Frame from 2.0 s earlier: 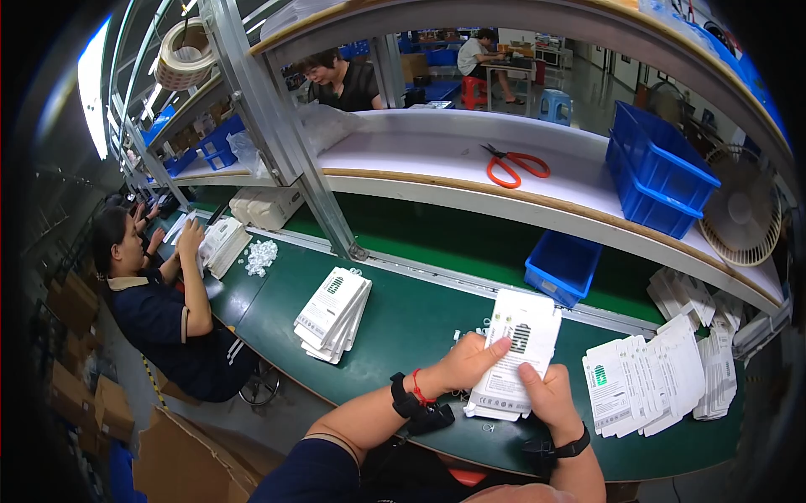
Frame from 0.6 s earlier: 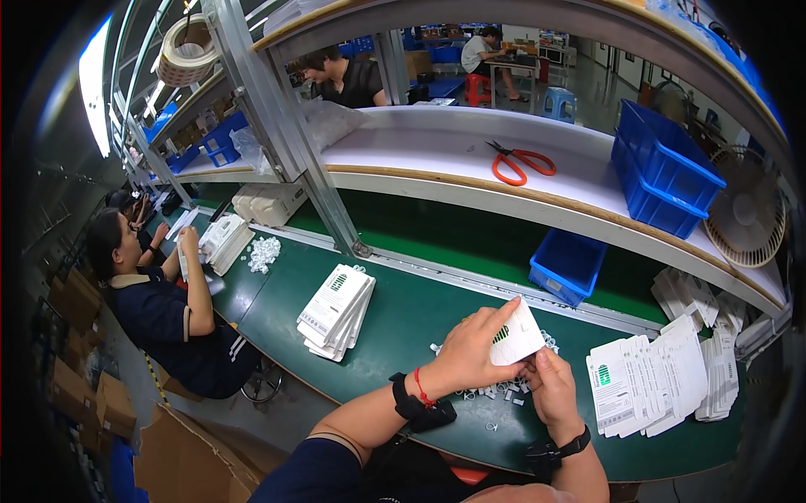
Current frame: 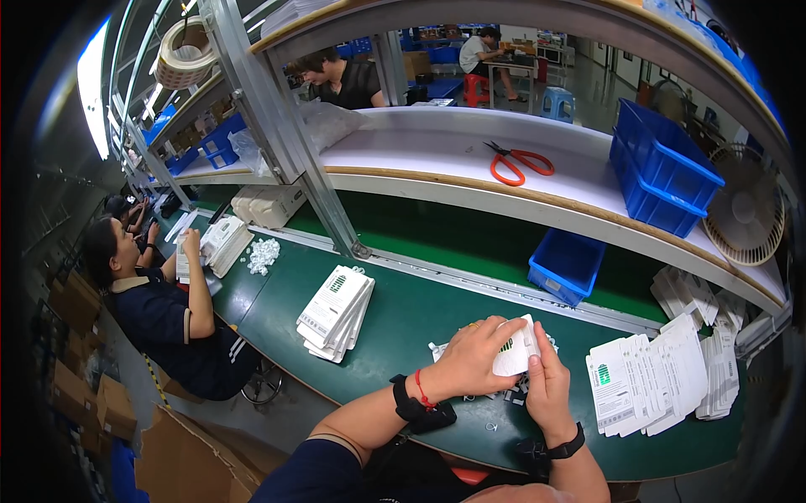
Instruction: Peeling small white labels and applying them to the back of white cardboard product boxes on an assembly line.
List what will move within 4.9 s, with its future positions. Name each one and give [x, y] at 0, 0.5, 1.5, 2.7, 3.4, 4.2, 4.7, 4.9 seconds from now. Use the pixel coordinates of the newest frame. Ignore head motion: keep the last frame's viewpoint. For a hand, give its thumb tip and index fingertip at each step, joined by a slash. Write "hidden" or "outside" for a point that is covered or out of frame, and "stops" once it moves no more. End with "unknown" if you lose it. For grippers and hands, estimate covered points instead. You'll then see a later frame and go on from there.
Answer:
white cardboard battery box: [504, 350] [502, 348] [514, 349] [513, 343] [516, 350] [508, 342] [498, 326] [401, 282]
left hand: [514, 373]/[522, 321] [515, 371]/[523, 316] [518, 378]/[523, 313] [511, 373]/[520, 314] [509, 375]/[522, 322] [512, 367]/[508, 308] [506, 357]/[494, 291] [427, 310]/[386, 257]
right hand: [534, 360]/[538, 326] [534, 357]/[535, 329] [561, 347]/[562, 346] [554, 349]/[552, 341] [554, 350]/[555, 346] [520, 368]/[541, 329] [520, 363]/[559, 317] [548, 349]/[587, 305]

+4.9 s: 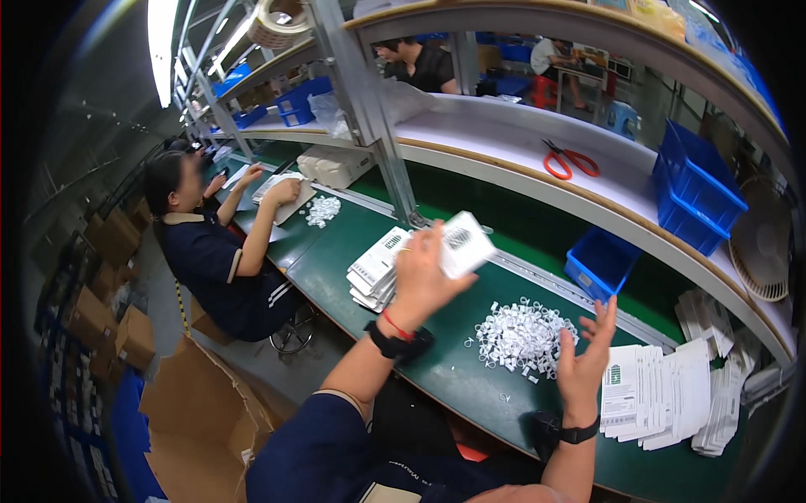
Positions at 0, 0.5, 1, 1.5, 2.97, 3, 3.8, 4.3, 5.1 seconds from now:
white cardboard battery box: [450, 249] [379, 258] stops
white cardboard battery box: [618, 391] [618, 391] [621, 381] [626, 375] [621, 370] [622, 370] [533, 362] [534, 363] [541, 352]
left hand: [467, 280]/[439, 226] [473, 302]/[467, 264] [531, 356]/[537, 352] [540, 359]/[537, 347] [555, 344]/[556, 337] [556, 343]/[556, 336] [549, 338]/[549, 333] [546, 343]/[546, 338] [542, 342]/[540, 339]
right hand: [568, 334]/[609, 299] [632, 349]/[649, 338] [615, 380]/[644, 354] [623, 378]/[650, 350] [614, 381]/[650, 348] [617, 383]/[653, 349] [551, 348]/[550, 342] [547, 350]/[550, 345] [552, 347]/[579, 313]

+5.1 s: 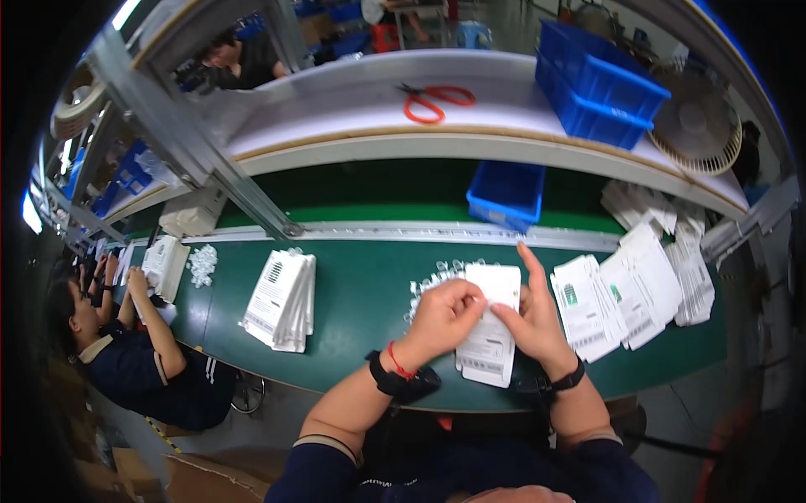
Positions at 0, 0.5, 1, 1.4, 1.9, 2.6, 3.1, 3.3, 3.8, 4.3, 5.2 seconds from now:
white cardboard battery box: [489, 324] [480, 340] [484, 343] [484, 348] [488, 354] [485, 339] [463, 302] [458, 316] [468, 323] [477, 332] [497, 293]
left hand: [483, 305]/[479, 302] [472, 296]/[469, 297] [474, 297]/[470, 298] [474, 299]/[473, 304] [486, 315]/[482, 311] [490, 309]/[483, 270] [443, 279]/[442, 240] [426, 300]/[484, 253] [462, 333]/[496, 276] [475, 349]/[506, 293] [477, 304]/[492, 310]
right hand: [496, 306]/[510, 259] [484, 323]/[478, 306] [485, 323]/[479, 299] [480, 329]/[475, 304] [495, 312]/[490, 306] [514, 291]/[518, 281] [487, 313]/[477, 309] [483, 324]/[471, 322] [493, 315]/[499, 290] [487, 329]/[501, 298] [504, 314]/[491, 310]

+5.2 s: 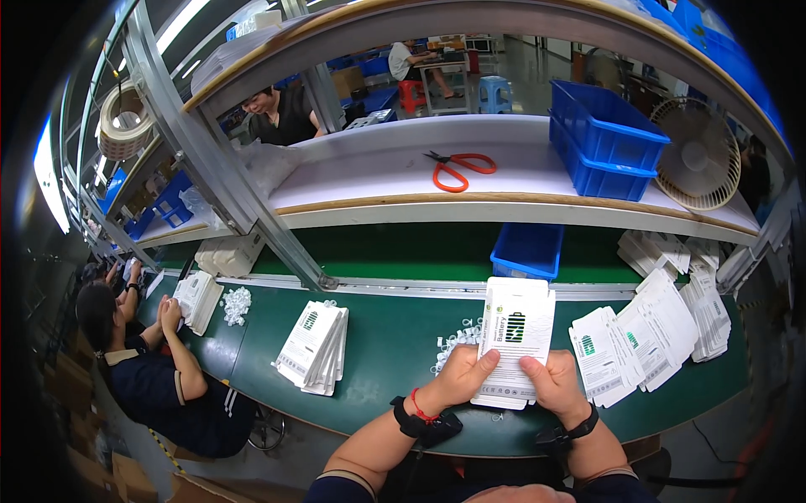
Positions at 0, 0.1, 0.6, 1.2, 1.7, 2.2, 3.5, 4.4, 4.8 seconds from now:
white cardboard battery box: [515, 343] [513, 345] [515, 370] [494, 376] [515, 338] [486, 338] [466, 352] [502, 342] [494, 340]
left hand: [497, 354]/[511, 359] [494, 351]/[511, 359] [506, 372]/[516, 379] [490, 367]/[489, 340] [500, 378]/[495, 310] [489, 365]/[483, 299] [491, 375]/[519, 337] [491, 374]/[496, 315] [492, 371]/[488, 313]
right hand: [522, 362]/[510, 359] [521, 363]/[508, 360] [538, 351]/[522, 361] [534, 339]/[521, 357] [554, 324]/[543, 328] [516, 359]/[500, 345] [507, 366]/[514, 349] [547, 335]/[546, 331] [530, 355]/[535, 327]

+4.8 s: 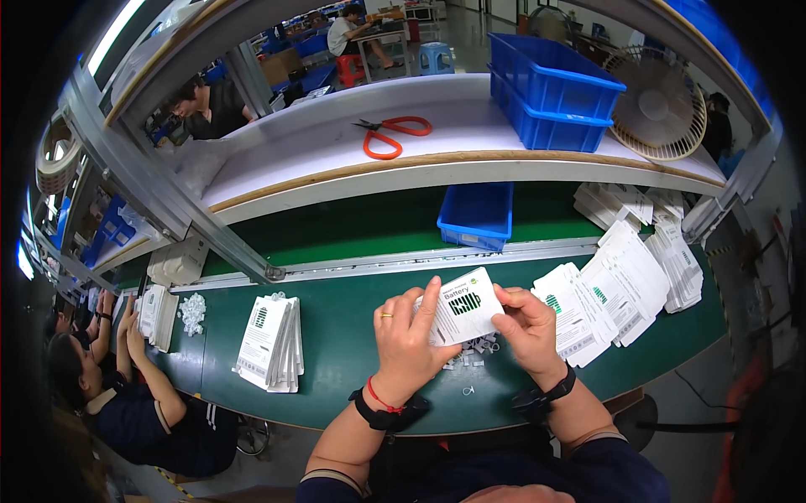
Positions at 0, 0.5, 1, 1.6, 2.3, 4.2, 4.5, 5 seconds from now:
white cardboard battery box: [451, 311] [449, 307] [456, 309] [407, 275] [266, 324] [257, 339] stops
left hand: [455, 342]/[440, 282] [466, 335]/[428, 278] [460, 320]/[437, 276] [427, 299]/[382, 253] [296, 326]/[255, 309] [234, 364]/[222, 361] [224, 374]/[215, 374] [402, 270]/[395, 255]
right hand: [492, 321]/[493, 292] [469, 341]/[489, 287] [490, 355]/[505, 308] [486, 317]/[490, 285] [495, 287]/[489, 279] [504, 281]/[496, 275] [505, 288]/[498, 281] [536, 280]/[543, 269]

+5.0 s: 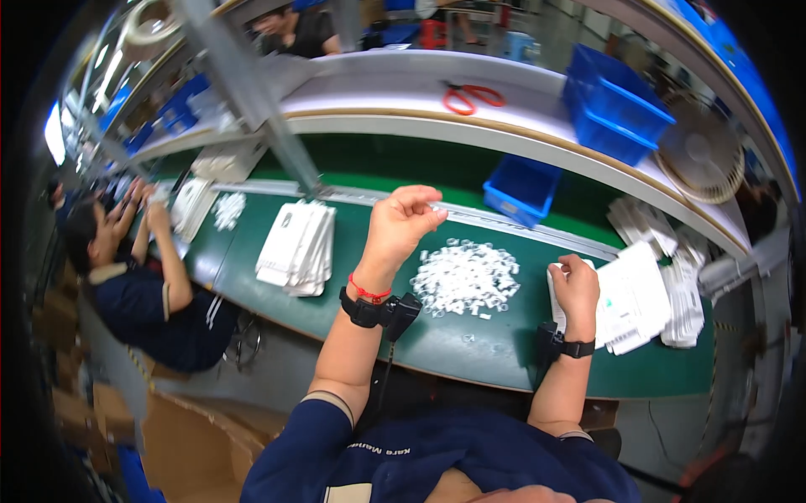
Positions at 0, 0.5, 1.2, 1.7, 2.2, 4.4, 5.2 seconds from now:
white cardboard battery box: [567, 302] [561, 303] [556, 284] [566, 277] [487, 315] [476, 314] [486, 323]
small white plastic hang hook: [436, 207] [458, 252] [476, 250] [472, 250] [491, 267] [470, 274] hidden
left hand: [442, 215]/[438, 201] [473, 255]/[471, 255] [476, 255]/[479, 249] [479, 257]/[481, 251] [491, 276]/[498, 263] [478, 272]/[475, 272] [491, 287]/[488, 285]
right hand: [553, 267]/[562, 260] [549, 311]/[578, 268] [571, 266]/[585, 251] [584, 263]/[597, 249] [507, 288]/[507, 273] [482, 298]/[480, 276] [499, 284]/[499, 278]

